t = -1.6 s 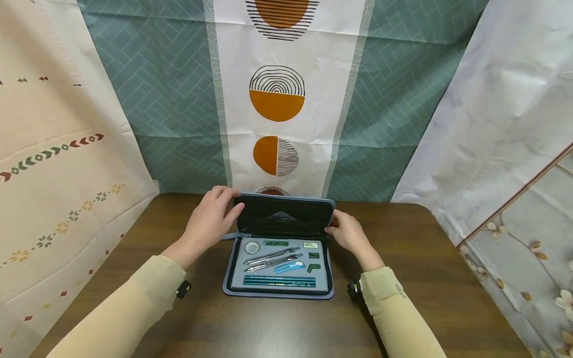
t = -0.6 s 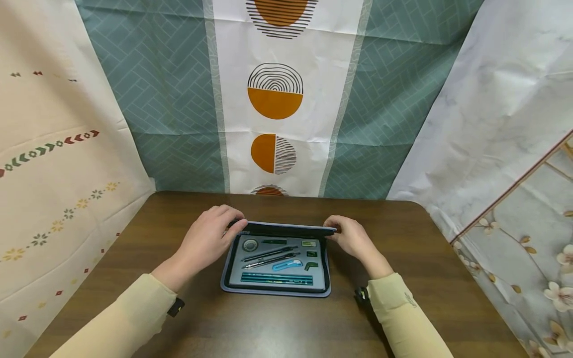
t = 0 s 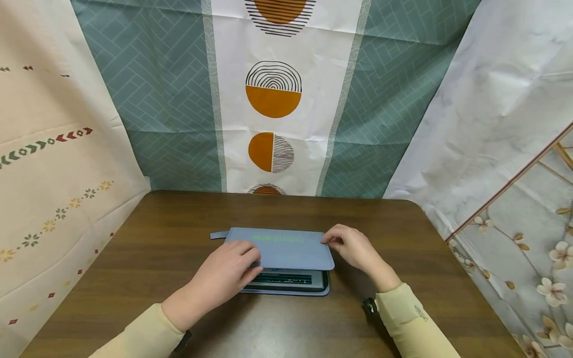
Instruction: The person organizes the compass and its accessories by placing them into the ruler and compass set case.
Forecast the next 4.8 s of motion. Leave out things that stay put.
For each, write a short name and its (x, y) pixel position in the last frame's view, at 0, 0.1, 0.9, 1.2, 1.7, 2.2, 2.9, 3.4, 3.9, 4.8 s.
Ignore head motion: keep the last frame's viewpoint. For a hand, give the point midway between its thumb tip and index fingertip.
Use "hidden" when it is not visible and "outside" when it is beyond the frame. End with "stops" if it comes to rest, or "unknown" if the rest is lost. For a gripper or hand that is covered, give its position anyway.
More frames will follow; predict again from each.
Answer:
left hand: (256, 269) (259, 274) (273, 287) (272, 283) (274, 271) (274, 268) (275, 271) (276, 276) stops
right hand: (325, 244) (324, 246) (321, 249) (321, 248) (328, 235) (321, 233) (322, 233) (324, 235) (325, 237) (329, 241)

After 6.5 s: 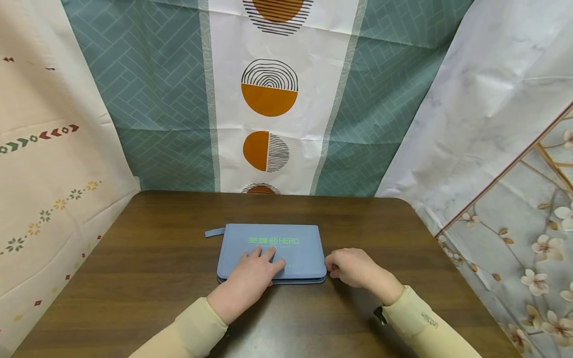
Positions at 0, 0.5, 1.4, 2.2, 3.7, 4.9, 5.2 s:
blue zippered compass set case: (272, 253) (271, 252) (271, 253) (272, 251) (283, 243) stops
left hand: (273, 277) (273, 277) (270, 275) (268, 268) (263, 277) (275, 281) (276, 289)
right hand: (333, 276) (331, 282) (328, 285) (329, 279) (337, 249) (310, 265) (316, 259)

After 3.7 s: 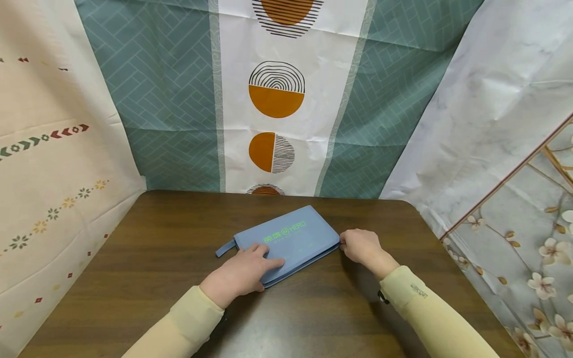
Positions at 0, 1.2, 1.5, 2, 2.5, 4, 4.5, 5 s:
left hand: (269, 277) (280, 281) (282, 290) (283, 277) (280, 274) (280, 274) (280, 275) (272, 288)
right hand: (342, 250) (315, 266) (322, 260) (320, 243) (317, 245) (316, 286) (318, 283) (327, 267)

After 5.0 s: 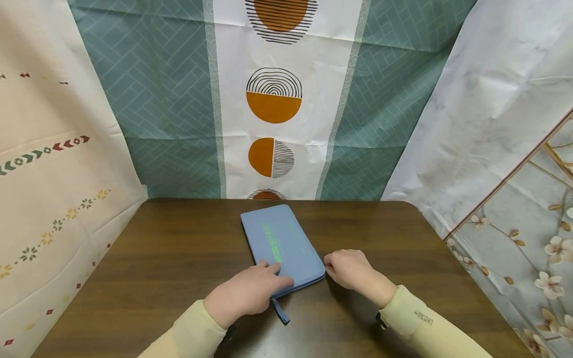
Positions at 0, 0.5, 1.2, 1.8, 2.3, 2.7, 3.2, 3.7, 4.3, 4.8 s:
left hand: (275, 294) (276, 282) (276, 281) (276, 281) (274, 279) (272, 278) (273, 277) (271, 275) (285, 271) (292, 272)
right hand: (329, 271) (328, 269) (330, 278) (320, 292) (307, 298) (291, 304) (278, 308) (283, 308) (306, 295) (324, 274)

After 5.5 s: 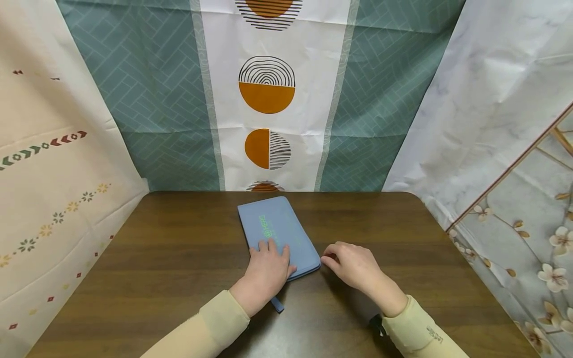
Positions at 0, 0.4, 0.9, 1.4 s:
left hand: (288, 258) (287, 260) (284, 268) (282, 270)

